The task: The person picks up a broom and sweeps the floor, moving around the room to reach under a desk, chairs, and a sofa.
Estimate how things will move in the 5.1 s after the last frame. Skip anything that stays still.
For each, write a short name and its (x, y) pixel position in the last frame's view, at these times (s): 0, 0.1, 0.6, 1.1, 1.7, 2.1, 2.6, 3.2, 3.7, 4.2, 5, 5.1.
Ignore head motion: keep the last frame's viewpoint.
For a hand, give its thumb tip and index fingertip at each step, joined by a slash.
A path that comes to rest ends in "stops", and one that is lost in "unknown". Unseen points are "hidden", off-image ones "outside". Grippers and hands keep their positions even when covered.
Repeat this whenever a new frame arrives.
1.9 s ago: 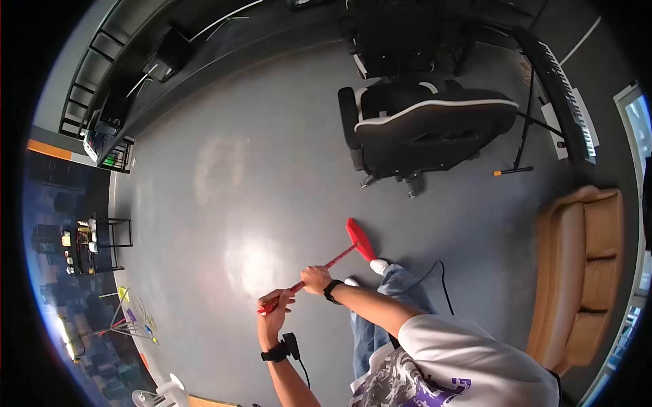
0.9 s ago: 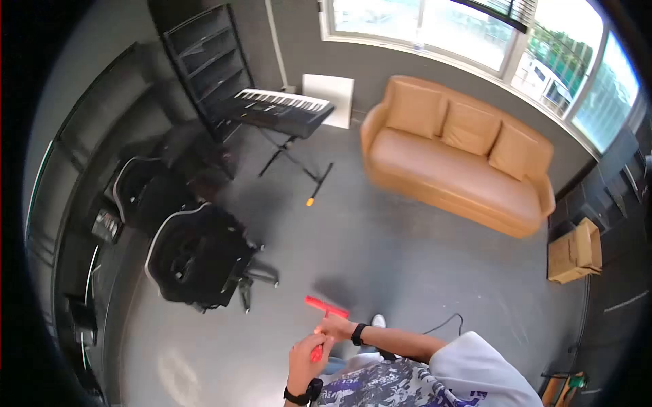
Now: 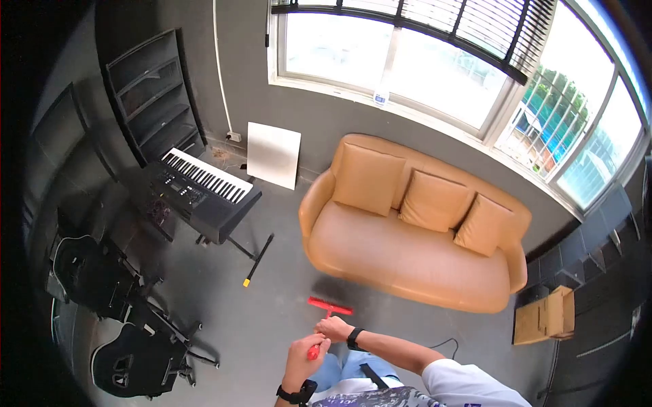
red broom: (329, 314) (331, 301) (351, 277) (348, 277) (330, 334) outside outside hidden hidden outside (350, 389) (354, 369)
left hand: (329, 343)/(325, 340) (331, 327)/(328, 324) (348, 305)/(349, 304) (353, 310)/(352, 307) (326, 376)/(323, 371) outside unknown
right hand: (321, 337)/(322, 334) (323, 327)/(324, 325) (339, 313)/(340, 310) (342, 309)/(342, 309) (325, 355)/(323, 354) outside outside unknown

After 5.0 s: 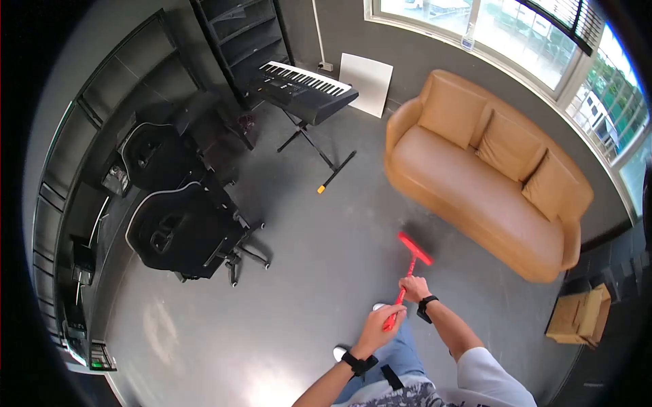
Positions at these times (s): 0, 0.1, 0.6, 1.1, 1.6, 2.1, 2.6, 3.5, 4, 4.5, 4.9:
red broom: (410, 273) (418, 253) (431, 242) (380, 314) outside outside outside (438, 310) (483, 259) (465, 288) (428, 372)
left hand: (403, 313)/(404, 308) (413, 291)/(414, 286) (427, 275)/(428, 270) (371, 365)/(371, 358) outside outside outside (422, 368)/(423, 360) (491, 286)/(489, 281) (464, 330)/(463, 324) (434, 402)/(432, 397)
right hand: (401, 291)/(403, 290) (410, 275)/(411, 273) (420, 268)/(421, 261) (373, 335)/(375, 330) (315, 398)/(317, 392) outside outside (419, 331)/(416, 327) (469, 280)/(468, 276) (448, 309)/(449, 304) (429, 359)/(428, 356)

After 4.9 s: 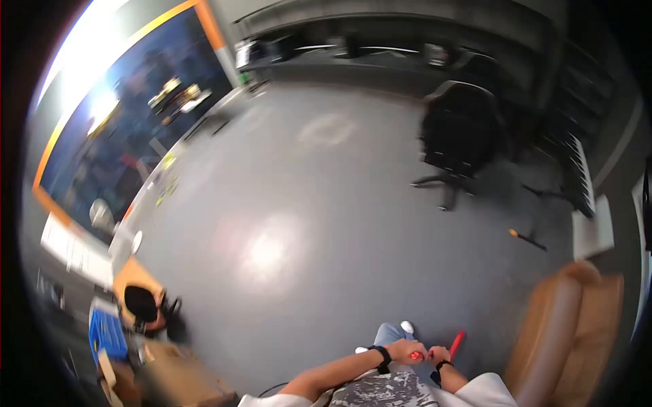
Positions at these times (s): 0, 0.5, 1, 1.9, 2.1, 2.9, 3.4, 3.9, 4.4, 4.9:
red broom: (430, 353) (341, 297) (259, 247) (284, 320) (307, 365) outside (508, 401) (496, 395) (411, 398) (320, 336)
left hand: (420, 360)/(424, 357) (319, 292)/(325, 291) (233, 239)/(237, 235) (258, 312)/(262, 312) (284, 364)/(288, 361) outside outside outside outside (297, 339)/(299, 340)
right hand: (426, 357)/(428, 355) (352, 305)/(356, 303) (272, 262)/(275, 259) (295, 323)/(297, 324) (314, 361)/(316, 363) (417, 406)/(417, 406) (483, 400)/(484, 399) (471, 397)/(477, 394) (407, 391)/(410, 389) (330, 339)/(333, 340)

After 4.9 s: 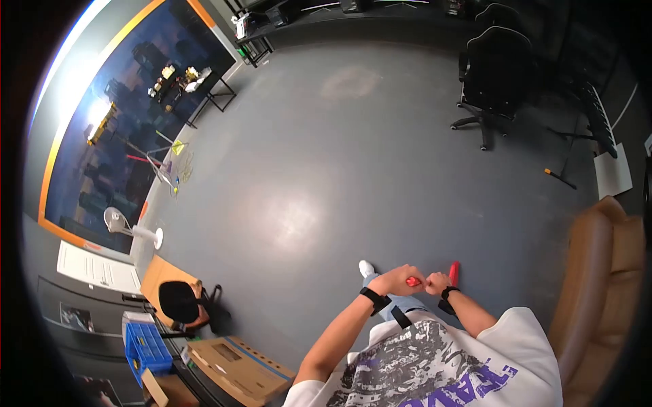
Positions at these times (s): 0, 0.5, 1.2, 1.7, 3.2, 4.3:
red broom: (427, 282) (330, 232) (286, 197) (298, 239) (551, 367) (486, 361)
left hand: (422, 287)/(422, 287) (307, 229)/(311, 227) (246, 198)/(249, 196) (272, 239)/(277, 238) (552, 381)/(554, 378) (478, 380)/(482, 376)
right hand: (426, 287)/(427, 287) (341, 244)/(343, 244) (280, 217)/(282, 217) (306, 244)/(309, 245) (525, 361)/(524, 364) (472, 355)/(477, 352)

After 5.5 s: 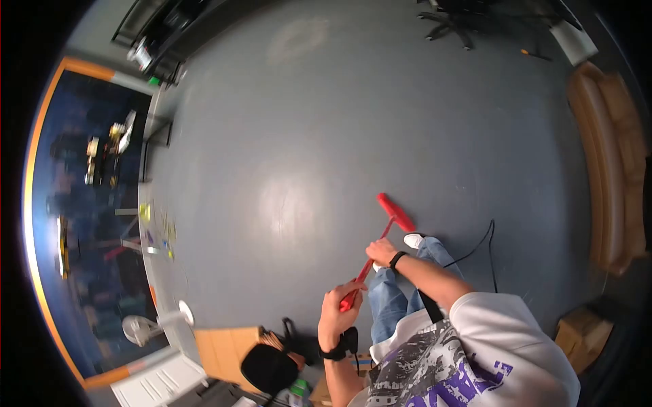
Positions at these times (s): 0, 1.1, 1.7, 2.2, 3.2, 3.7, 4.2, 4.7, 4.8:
red broom: (375, 251) (525, 338) (576, 314) (614, 271) (597, 260) (546, 300) (443, 329) (364, 344) (371, 353)
left hand: (360, 296)/(363, 288) (526, 376)/(527, 369) (594, 331)/(593, 328) (627, 284)/(627, 280) (608, 275)/(608, 272) (558, 320)/(559, 316) (440, 367)/(444, 360) (389, 380)/(390, 374) (397, 388)/(397, 383)
right hand: (373, 260)/(374, 256) (508, 317)/(509, 318) (557, 305)/(556, 305) (597, 267)/(597, 269) (582, 263)/(583, 261) (534, 292)/(535, 289) (440, 319)/(441, 315) (366, 339)/(366, 338) (372, 344)/(371, 343)

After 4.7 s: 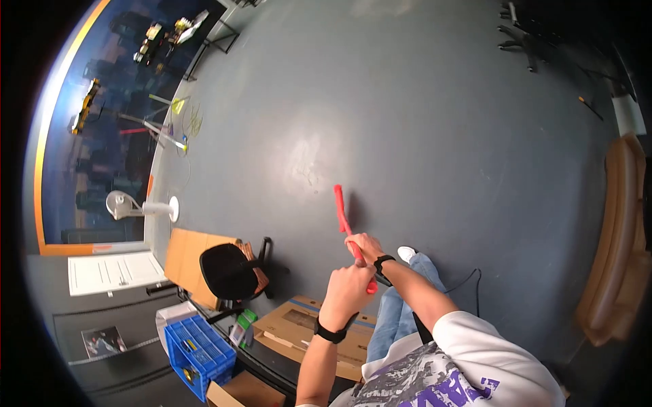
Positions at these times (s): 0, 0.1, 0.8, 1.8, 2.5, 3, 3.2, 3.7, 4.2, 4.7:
red broom: (350, 239) (355, 250) (528, 351) (591, 342) (582, 347) (544, 342) (518, 328) (455, 241) (492, 302) (511, 344)
left hand: (366, 283)/(370, 277) (372, 296)/(375, 290) (511, 386)/(517, 378) (586, 357)/(586, 351) (584, 329)/(582, 335) (568, 293)/(564, 295) (556, 298)/(552, 298) (528, 304)/(523, 303) (532, 314)/(527, 315) (500, 296)/(495, 304)
right hand: (351, 248)/(351, 248) (355, 255)/(355, 254) (506, 330)/(507, 331) (580, 338)/(581, 338) (578, 344)/(577, 341) (541, 327)/(542, 329) (514, 302)/(516, 307) (441, 199)/(445, 202) (490, 295)/(488, 293) (515, 328)/(513, 331)

